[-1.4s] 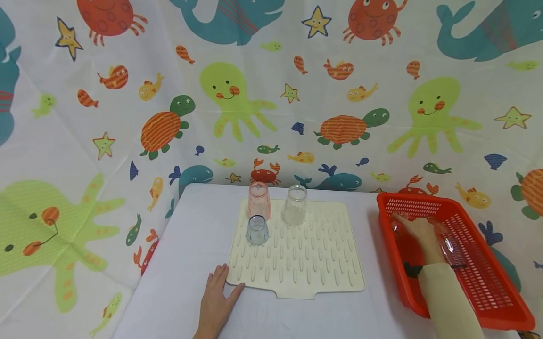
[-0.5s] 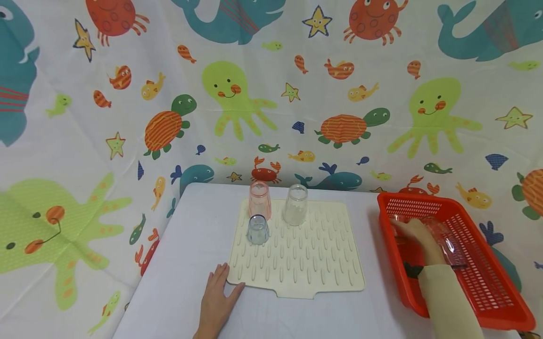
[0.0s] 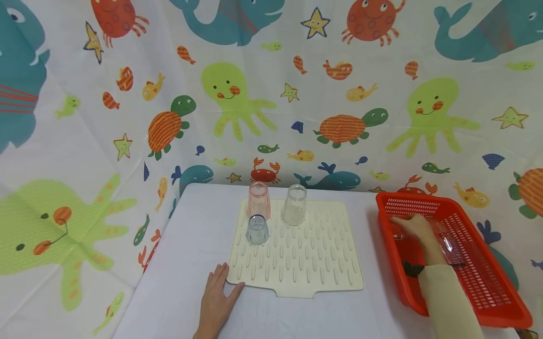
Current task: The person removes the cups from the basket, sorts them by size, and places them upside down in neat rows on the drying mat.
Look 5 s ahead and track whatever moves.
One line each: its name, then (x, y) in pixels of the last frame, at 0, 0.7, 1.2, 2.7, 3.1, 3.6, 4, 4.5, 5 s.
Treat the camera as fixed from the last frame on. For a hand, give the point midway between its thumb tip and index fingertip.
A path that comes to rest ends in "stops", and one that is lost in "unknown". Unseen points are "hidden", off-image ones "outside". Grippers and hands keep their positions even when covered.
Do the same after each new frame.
small green translucent cup: (402, 222) (405, 215) (406, 203) (362, 229) (348, 240) (338, 250) (333, 254) (321, 264) (310, 276)
left hand: (230, 276) (230, 277) (230, 277) (230, 281) (230, 281) (230, 281) (235, 276) (270, 277) (293, 282)

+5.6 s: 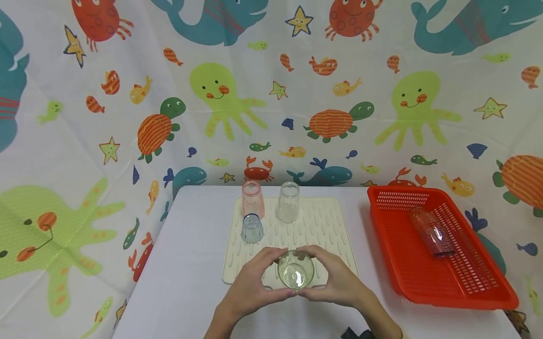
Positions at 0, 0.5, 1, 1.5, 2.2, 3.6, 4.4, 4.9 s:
small green translucent cup: (295, 270) (294, 272) (294, 269) (293, 269) (290, 270) (295, 272) (300, 246) (298, 230)
left hand: (289, 272) (291, 275) (290, 271) (289, 270) (282, 271) (280, 280) (255, 274) (239, 275)
right hand: (291, 273) (290, 275) (289, 273) (284, 276) (292, 278) (301, 269) (298, 243) (296, 228)

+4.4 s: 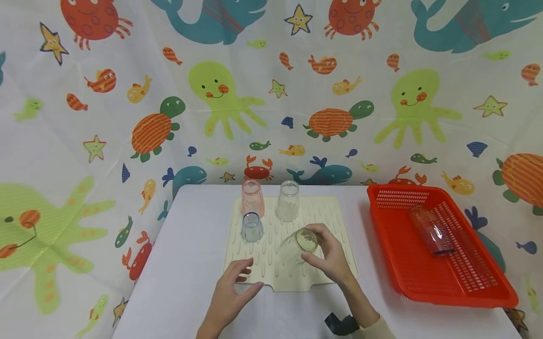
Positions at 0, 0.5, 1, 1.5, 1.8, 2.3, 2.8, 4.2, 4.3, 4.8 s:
small green translucent cup: (300, 245) (297, 229) (293, 225) (290, 225) stops
left hand: (255, 272) (239, 273) (233, 273) (230, 273) stops
right hand: (298, 241) (296, 227) (288, 221) (285, 220) (284, 220) (284, 221) (284, 221) (295, 217) (296, 216) (306, 212)

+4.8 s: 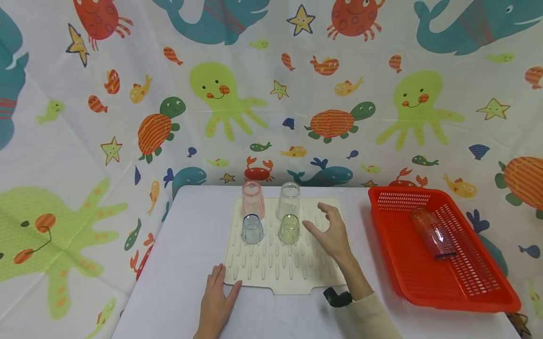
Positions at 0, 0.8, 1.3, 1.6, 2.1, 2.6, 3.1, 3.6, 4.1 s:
right hand: (307, 214) (332, 212) (350, 213) (364, 212) (391, 207) (417, 206) (429, 209) (436, 211) (438, 214)

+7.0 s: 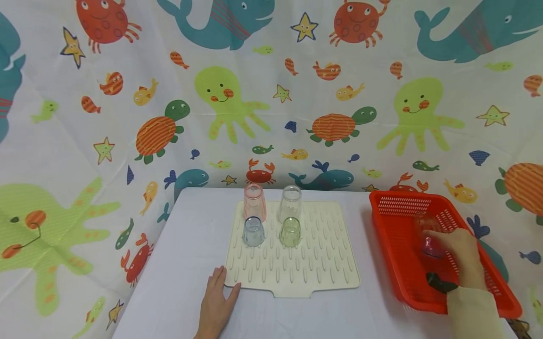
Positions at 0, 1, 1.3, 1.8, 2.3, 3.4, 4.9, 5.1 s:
tall blue translucent cup: (434, 241) (428, 224) (423, 218) (412, 213) (397, 214) (364, 225) (328, 240) (326, 242)
right hand: (436, 232) (434, 217) (429, 212) (417, 207) (402, 209) (362, 225) (324, 243) (321, 244)

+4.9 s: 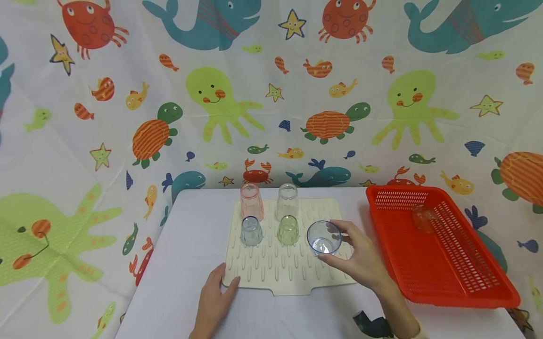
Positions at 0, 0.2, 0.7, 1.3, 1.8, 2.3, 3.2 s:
tall blue translucent cup: (323, 238) (322, 240) (311, 245) (302, 250) (299, 257) (297, 262) (294, 262)
left hand: (226, 272) (236, 265) (264, 257) (288, 258) (290, 260) stops
right hand: (320, 241) (316, 242) (306, 247) (297, 252) (293, 259) (292, 264) (292, 266)

